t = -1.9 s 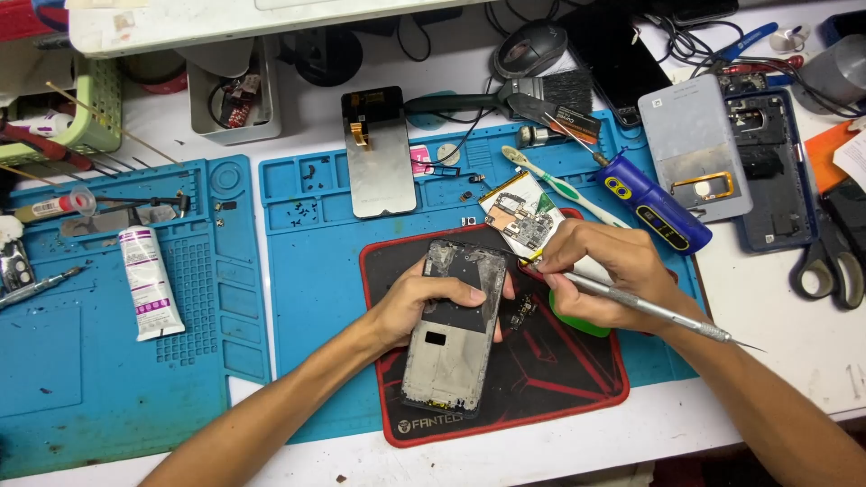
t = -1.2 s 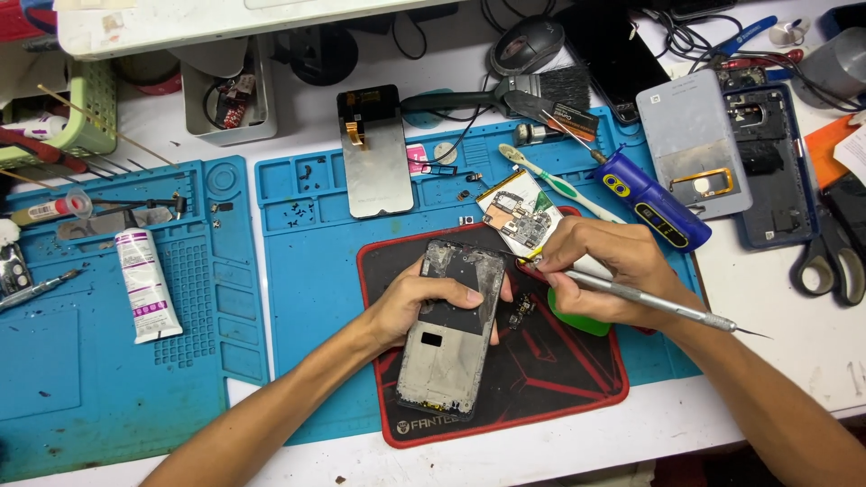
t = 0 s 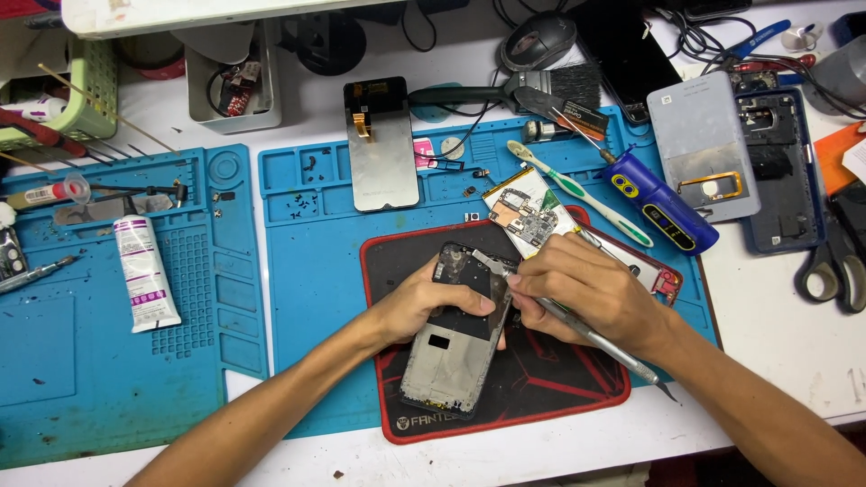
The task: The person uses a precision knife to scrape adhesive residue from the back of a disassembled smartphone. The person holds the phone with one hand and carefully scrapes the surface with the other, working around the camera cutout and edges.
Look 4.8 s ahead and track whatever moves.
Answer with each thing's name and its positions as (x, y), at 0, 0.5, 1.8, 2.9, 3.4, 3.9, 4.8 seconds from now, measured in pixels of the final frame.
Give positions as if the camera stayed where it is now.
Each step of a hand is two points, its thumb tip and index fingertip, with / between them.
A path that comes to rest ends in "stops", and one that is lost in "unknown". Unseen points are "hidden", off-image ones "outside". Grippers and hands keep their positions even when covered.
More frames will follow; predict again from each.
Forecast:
left hand: (521, 315)/(505, 292) (526, 317)/(508, 294) (512, 311)/(503, 285) (516, 318)/(502, 291) (521, 327)/(506, 298) (523, 338)/(507, 303) (523, 347)/(513, 309)

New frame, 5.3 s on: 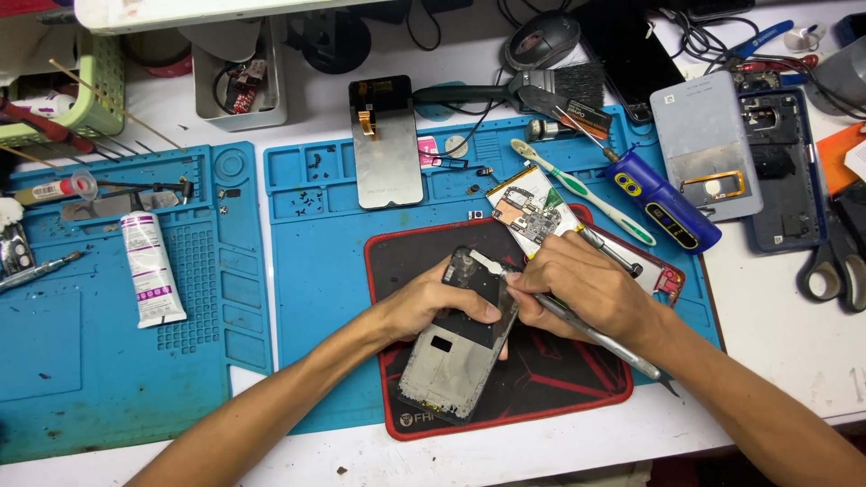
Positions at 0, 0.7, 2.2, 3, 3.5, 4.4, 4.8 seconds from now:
silver precision knife: (575, 321) (584, 320) (601, 313) (611, 318) (603, 315) (594, 315) (606, 311)
left hand: (531, 342)/(517, 306) (527, 338)/(512, 306) (513, 321)/(512, 291) (506, 310)/(512, 279) (508, 320)/(511, 288) (532, 338)/(523, 307) (527, 350)/(523, 314)

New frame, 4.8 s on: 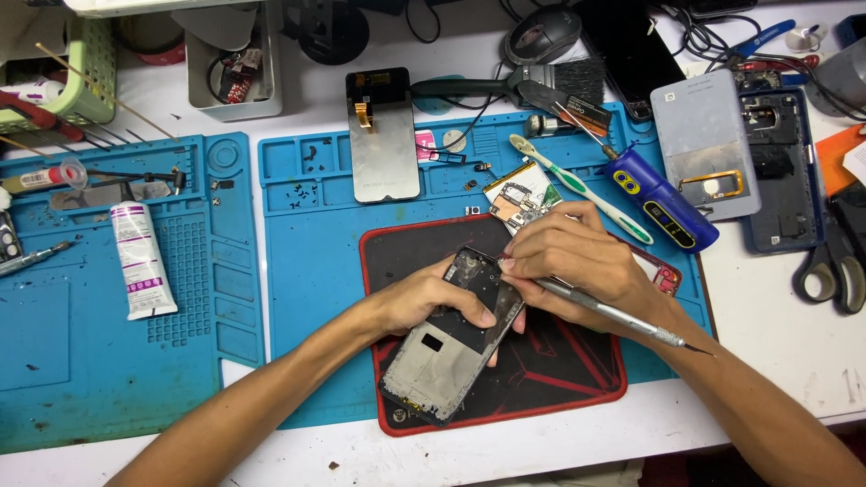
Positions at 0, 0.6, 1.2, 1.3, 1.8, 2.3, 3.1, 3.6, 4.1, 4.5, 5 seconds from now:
disassembled smartphone frame: (453, 334) (450, 332) (449, 332) (448, 331) (443, 332) (443, 350) (464, 354) (469, 275) (441, 266) (421, 255) (416, 266)
silver precision knife: (601, 307) (598, 310) (566, 327) (565, 327) (571, 314) (606, 298) (581, 296) (612, 250) (577, 269) (612, 298) (605, 303)
left hand: (521, 347)/(517, 311) (518, 343)/(515, 308) (511, 334)/(504, 302) (509, 331)/(499, 300) (510, 333)/(504, 301) (500, 355)/(506, 324) (521, 311)/(535, 312) (530, 328)/(486, 178) (511, 275)/(506, 224) (488, 253)/(523, 252) (484, 256)/(520, 242)
right hand: (507, 273)/(517, 282) (506, 274)/(511, 279) (504, 283)/(515, 294) (506, 283)/(514, 294) (503, 285)/(508, 292) (519, 285)/(515, 290) (505, 271)/(506, 264) (550, 220)/(553, 226) (542, 227)/(541, 226) (549, 242)/(560, 208) (536, 254)/(542, 244)

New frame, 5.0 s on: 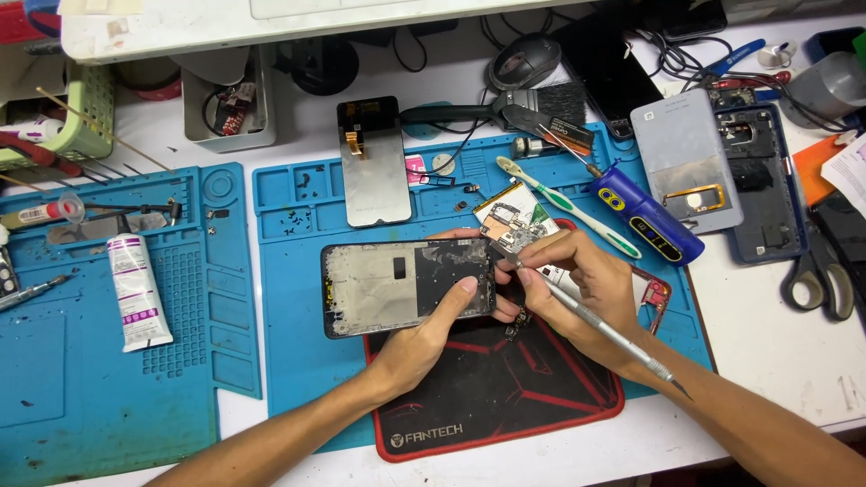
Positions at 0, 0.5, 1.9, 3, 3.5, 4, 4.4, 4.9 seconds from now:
disassembled smartphone frame: (407, 287) (407, 287) (408, 256) (401, 263) stops
silver precision knife: (593, 319) (584, 321) (580, 309) (579, 318) (582, 311) (568, 326) (563, 329) (559, 330)
left hand: (473, 276)/(509, 261) (476, 278)/(514, 287) (463, 273)/(487, 293) (466, 271)/(493, 291) (459, 270)/(480, 296) (462, 266)/(488, 283) (465, 269)/(496, 286) (462, 268)/(489, 289)
right hand: (524, 273)/(530, 263) (521, 275)/(532, 267) (512, 270)/(515, 271) (513, 272)/(518, 274) (513, 274)/(514, 279) (506, 287)/(509, 284) (506, 279)/(515, 287) (505, 282)/(515, 294)

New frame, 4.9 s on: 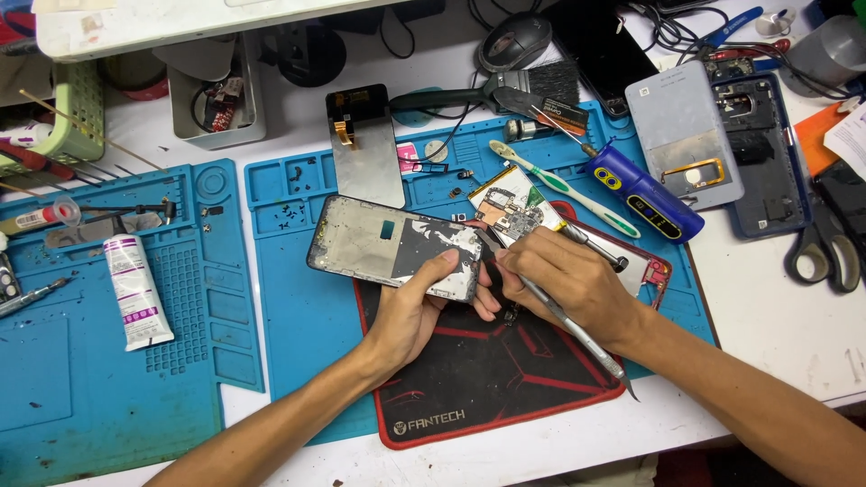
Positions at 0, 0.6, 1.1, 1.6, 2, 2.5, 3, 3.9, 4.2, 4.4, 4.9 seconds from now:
silver precision knife: (556, 311) (572, 304) (568, 306) (565, 305) (570, 311) (587, 304) (586, 302) (582, 297) (594, 304) stops
right hand: (500, 265)/(510, 277) (507, 266)/(514, 279) (505, 266)/(516, 280) (506, 264)/(513, 277) (505, 272)/(516, 284) (510, 260)/(512, 255) (508, 260)/(511, 256) (506, 258)/(511, 259) (513, 263)/(521, 264) stops

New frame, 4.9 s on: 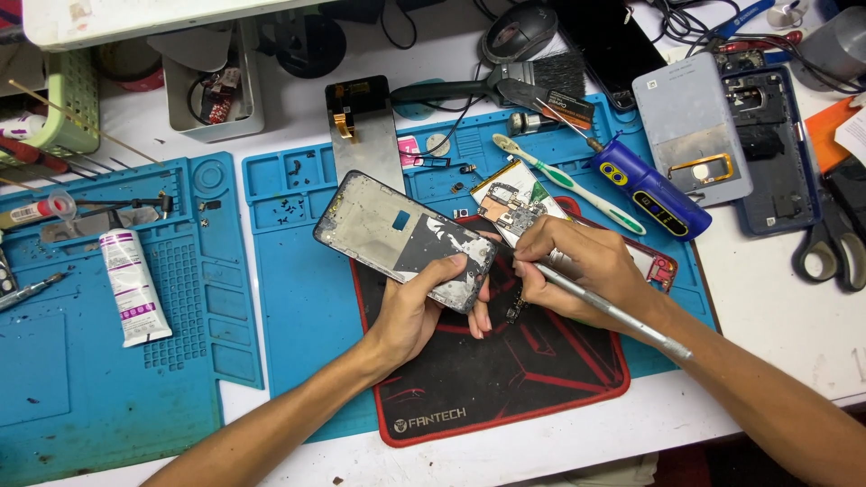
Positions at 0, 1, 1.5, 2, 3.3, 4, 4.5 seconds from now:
silver precision knife: (604, 306) (593, 306) (593, 305) (599, 289) (604, 300) (578, 294) (571, 304)
left hand: (463, 258)/(483, 289) (460, 252)/(479, 278) (465, 257)/(484, 283) (468, 261)/(487, 291) (471, 258)/(491, 282) (462, 247)/(488, 263) (455, 246)/(481, 263)
right hand: (516, 261)/(527, 263) (516, 261)/(521, 260) (513, 258)/(515, 253) (524, 236)/(520, 230) (538, 249)/(532, 244) (523, 262)/(520, 262) (520, 272)/(525, 276)

